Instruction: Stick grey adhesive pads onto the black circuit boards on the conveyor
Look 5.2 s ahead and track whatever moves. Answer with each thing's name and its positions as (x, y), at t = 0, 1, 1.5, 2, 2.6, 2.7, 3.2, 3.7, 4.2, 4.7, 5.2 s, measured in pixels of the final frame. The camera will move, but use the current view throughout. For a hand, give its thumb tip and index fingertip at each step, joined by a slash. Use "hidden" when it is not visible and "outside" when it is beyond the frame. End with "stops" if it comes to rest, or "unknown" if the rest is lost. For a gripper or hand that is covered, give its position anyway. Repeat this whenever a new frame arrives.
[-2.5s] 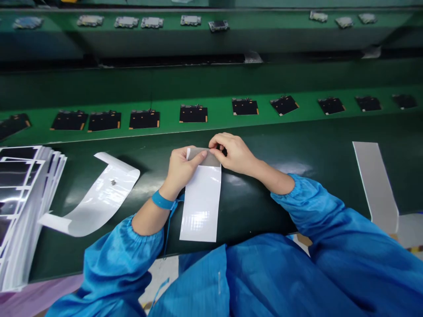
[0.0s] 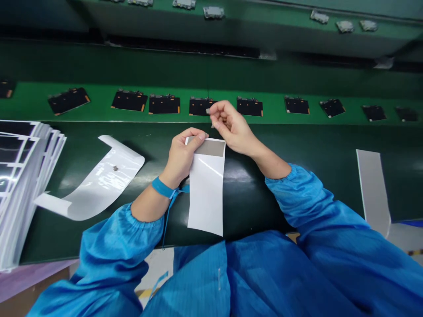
small grey adhesive pad: (208, 111) (254, 99) (262, 99) hidden hidden hidden hidden hidden hidden hidden hidden
right hand: (213, 117)/(211, 110) (255, 113)/(253, 103) (265, 112)/(261, 103) (271, 114)/(269, 98) (243, 112)/(243, 116) (246, 113)/(244, 117) (256, 116)/(252, 117) (252, 115)/(263, 109) (212, 139)/(213, 141) (249, 112)/(248, 113) (259, 114)/(255, 115)

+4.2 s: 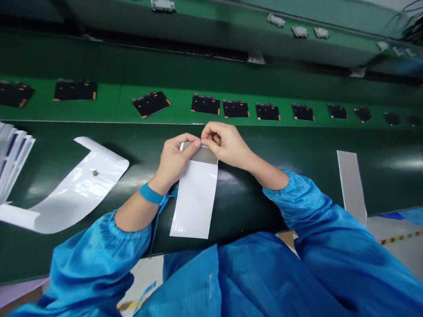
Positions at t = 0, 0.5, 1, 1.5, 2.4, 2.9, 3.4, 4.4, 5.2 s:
white backing sheet with grey adhesive pads: (196, 190) (195, 191) (195, 191) (224, 183) (233, 196) stops
small grey adhesive pad: hidden hidden hidden hidden (238, 152) (235, 144) (255, 98) hidden hidden
left hand: (201, 143)/(199, 146) (202, 143)/(201, 145) (203, 143)/(201, 144) (209, 160)/(207, 134) (239, 154)/(227, 160) (236, 155)/(225, 161) stops
right hand: (203, 142)/(203, 144) (239, 114)/(238, 116) (249, 116)/(246, 117) (232, 137)/(223, 139) (243, 153)/(244, 156) (242, 152)/(238, 152) (257, 110)/(253, 99) (267, 108)/(271, 92) (246, 116)/(248, 117)

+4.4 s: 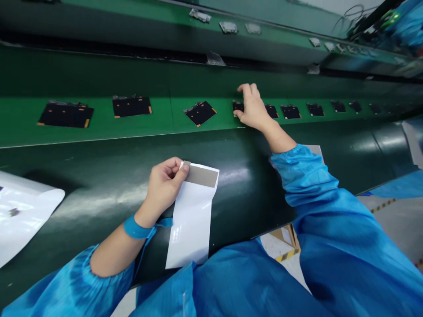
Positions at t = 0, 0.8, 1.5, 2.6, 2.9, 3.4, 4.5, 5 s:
small grey adhesive pad: hidden hidden hidden hidden (188, 161) (185, 152) (213, 100) (221, 102)
right hand: (233, 111)/(235, 95) (212, 121)/(213, 122) (227, 116)/(229, 116) (205, 149)/(205, 151) (193, 161)/(197, 166) (193, 160)/(187, 153) (214, 112)/(214, 104) (226, 114)/(221, 105)

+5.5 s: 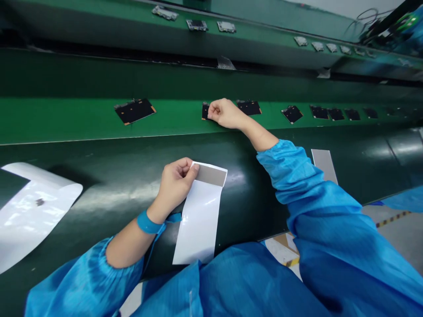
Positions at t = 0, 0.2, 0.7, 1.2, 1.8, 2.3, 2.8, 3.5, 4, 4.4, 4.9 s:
white backing sheet with grey adhesive pads: (200, 213) (200, 213) (200, 212) (200, 211) (196, 202) (186, 201) (176, 205) stops
small grey adhesive pad: hidden hidden hidden hidden hidden hidden (203, 158) (202, 146) (208, 108) (214, 106) (223, 105)
left hand: (202, 167)/(193, 176) (202, 167)/(192, 177) (204, 168)/(194, 177) (203, 167)/(193, 176) (186, 158)/(180, 167) (192, 160)/(186, 159) (187, 164)/(182, 164) (188, 163)/(182, 165) (191, 164)/(185, 166) stops
right hand: (209, 117)/(210, 119) (211, 119)/(209, 120) (212, 117)/(216, 115) (221, 118)/(225, 114) (204, 160)/(205, 154) (203, 157)/(205, 157) (206, 159)/(207, 161) (209, 146)/(203, 142) (210, 116)/(210, 110) (214, 115)/(216, 107) (223, 114)/(221, 108)

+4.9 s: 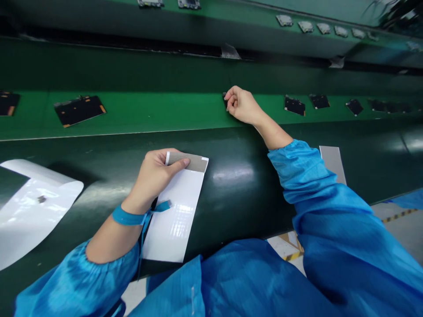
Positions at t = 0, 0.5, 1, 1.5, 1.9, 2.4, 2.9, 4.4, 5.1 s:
white backing sheet with grey adhesive pads: (175, 206) (177, 209) (140, 238) (141, 245) (143, 243) (136, 236) (137, 213) (156, 222) (138, 232)
left hand: (192, 162)/(187, 164) (193, 164)/(186, 162) (169, 187)/(172, 188) (174, 198)/(178, 200) (175, 197)/(178, 198) (162, 184)/(164, 185) (145, 163)/(140, 166) (168, 182)/(165, 181) (164, 182)/(164, 184)
right hand: (225, 108)/(223, 101) (223, 96)/(226, 85) (128, 108)/(127, 110) (123, 121)/(120, 128) (135, 121)/(132, 127) (143, 120)/(139, 111) (162, 157)/(163, 159) (109, 120)/(110, 104) (122, 106)/(118, 91)

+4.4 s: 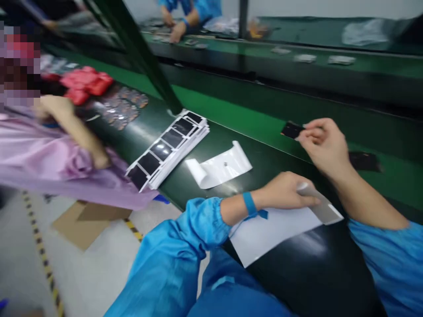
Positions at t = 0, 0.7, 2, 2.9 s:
white backing sheet with grey adhesive pads: (281, 225) (268, 221) (267, 219) (269, 212)
left hand: (317, 204)/(311, 201) (313, 202)/(306, 202) (311, 200)/(306, 201) (296, 175)/(293, 173)
right hand: (289, 136)/(301, 128) (289, 128)/(297, 119) (317, 144)/(319, 130) (309, 179)/(316, 167)

